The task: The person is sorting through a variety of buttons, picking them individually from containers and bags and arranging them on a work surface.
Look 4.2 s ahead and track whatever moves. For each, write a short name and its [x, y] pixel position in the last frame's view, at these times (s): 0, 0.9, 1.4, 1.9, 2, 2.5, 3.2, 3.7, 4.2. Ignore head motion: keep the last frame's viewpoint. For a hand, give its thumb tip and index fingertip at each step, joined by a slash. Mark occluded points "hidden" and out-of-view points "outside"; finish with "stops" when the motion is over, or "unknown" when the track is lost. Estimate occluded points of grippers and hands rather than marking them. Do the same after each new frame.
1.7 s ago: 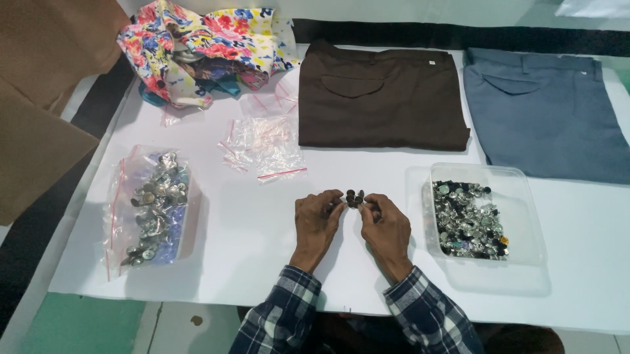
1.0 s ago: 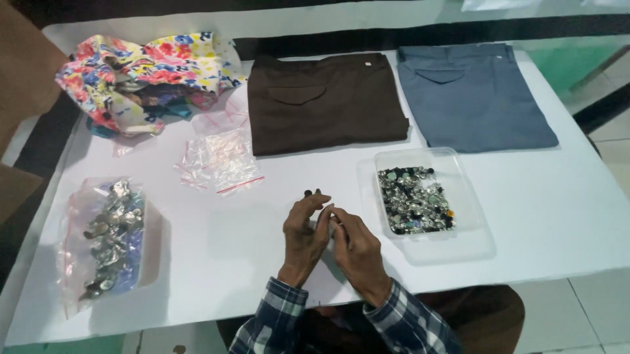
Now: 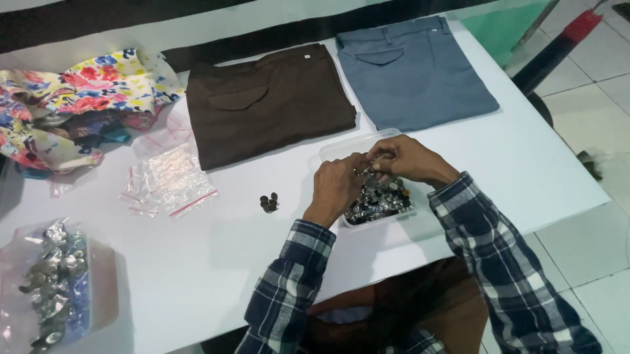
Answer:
left hand: [357, 179]/[364, 162] [349, 176]/[359, 171] [365, 173]/[371, 166] [363, 167]/[370, 157] [361, 164]/[369, 154] [359, 158]/[361, 148] stops
right hand: [374, 168]/[365, 163] [378, 169]/[371, 168] [378, 169]/[365, 157] [385, 160]/[367, 157] [383, 167]/[367, 158] [379, 174]/[368, 169] [379, 152]/[364, 150] [375, 164]/[374, 164] [379, 166]/[369, 167]

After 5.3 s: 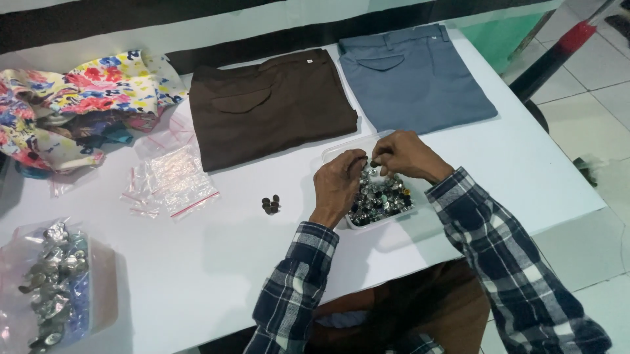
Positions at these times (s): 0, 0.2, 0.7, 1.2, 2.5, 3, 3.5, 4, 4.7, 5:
dark round button: [362, 161] [363, 162] [356, 168] [267, 224] [268, 216] stops
dark round button: [374, 164] [374, 164] [361, 165] [281, 221] [277, 213] stops
left hand: [359, 162]/[364, 154] [359, 163]/[364, 154] [353, 169]/[355, 161] [261, 229]/[259, 225] [260, 220]/[254, 212] [261, 220]/[254, 212] [323, 208]/[321, 197] [354, 184]/[367, 178] [355, 183]/[367, 169] [368, 181]/[369, 163]
right hand: [378, 160]/[371, 162] [377, 161]/[372, 162] [359, 170]/[354, 161] [281, 223]/[279, 219] [277, 217]/[280, 202] [278, 218]/[281, 202] [335, 216]/[334, 200] [390, 171]/[389, 169] [386, 161]/[373, 163] [382, 168]/[374, 163]

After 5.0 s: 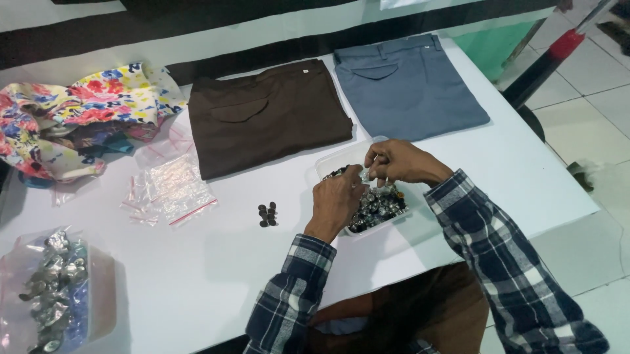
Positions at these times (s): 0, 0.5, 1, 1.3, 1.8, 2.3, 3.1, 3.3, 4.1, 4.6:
left hand: [359, 188]/[360, 171] [353, 191]/[365, 182] [346, 183]/[355, 174] [344, 180]/[355, 167] [345, 182]/[355, 165] [336, 177]/[345, 154] [341, 181]/[346, 158] [339, 182]/[346, 160] [341, 176]/[356, 162] [340, 178]/[355, 163]
right hand: [373, 175]/[366, 171] [373, 176]/[366, 169] [356, 177]/[348, 173] [383, 198]/[375, 198] [375, 180]/[368, 177] [356, 174]/[349, 169] [365, 177]/[363, 175] [366, 175]/[360, 174] [386, 184]/[374, 184] [391, 166]/[377, 165]

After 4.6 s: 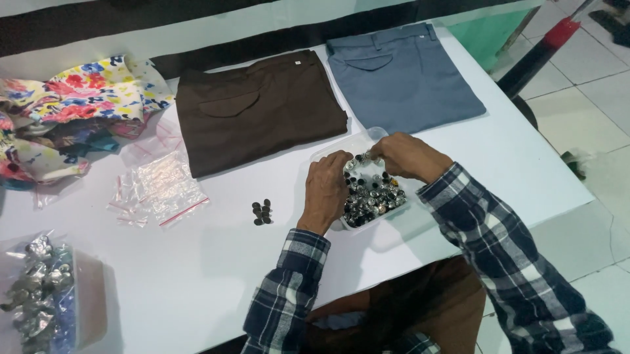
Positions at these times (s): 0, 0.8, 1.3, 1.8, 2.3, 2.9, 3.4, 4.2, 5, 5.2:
left hand: [337, 174]/[352, 158] [338, 174]/[354, 159] [339, 177]/[354, 160] [338, 176]/[354, 161] [341, 177]/[354, 161] [354, 171]/[352, 159] stops
right hand: [389, 161]/[374, 160] [375, 169]/[374, 171] [375, 160]/[370, 160] [376, 158]/[366, 153] [377, 161]/[366, 156] [367, 165]/[360, 160] [366, 174]/[363, 169] [394, 186]/[386, 186] [390, 164]/[383, 168] [383, 172]/[381, 174]

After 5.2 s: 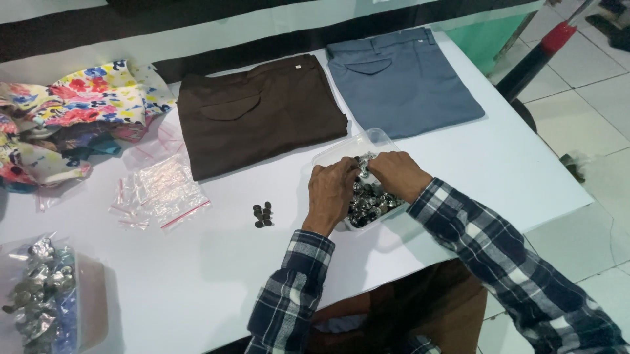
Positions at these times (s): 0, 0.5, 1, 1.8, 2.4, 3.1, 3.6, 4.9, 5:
right hand: [383, 174]/[381, 175] [379, 166]/[368, 159] [383, 181]/[382, 182] [386, 166]/[377, 167] [384, 176]/[384, 177] [365, 167]/[356, 165] [371, 171]/[360, 165] [363, 169]/[360, 161] [366, 168]/[360, 157]

